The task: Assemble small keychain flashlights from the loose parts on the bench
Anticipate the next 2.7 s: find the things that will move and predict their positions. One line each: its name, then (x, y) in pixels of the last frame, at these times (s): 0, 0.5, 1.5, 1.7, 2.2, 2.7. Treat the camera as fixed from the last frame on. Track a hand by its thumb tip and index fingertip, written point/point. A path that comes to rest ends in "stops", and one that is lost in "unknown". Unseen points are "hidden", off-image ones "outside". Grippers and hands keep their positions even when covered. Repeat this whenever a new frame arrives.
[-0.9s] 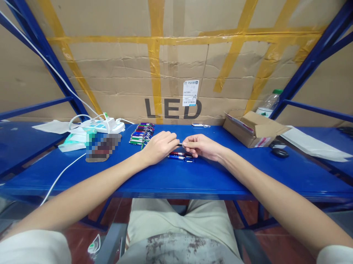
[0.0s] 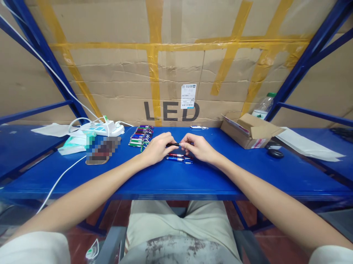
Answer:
black keychain flashlight body: (175, 144) (176, 145) (171, 139) stops
left hand: (178, 146)/(175, 147) (178, 146)/(173, 146) (174, 141)/(175, 141) (174, 139)/(174, 141) (174, 134)/(174, 138) (176, 136)/(175, 139)
right hand: (179, 144)/(182, 146) (178, 145)/(183, 147) (189, 144)/(189, 146) stops

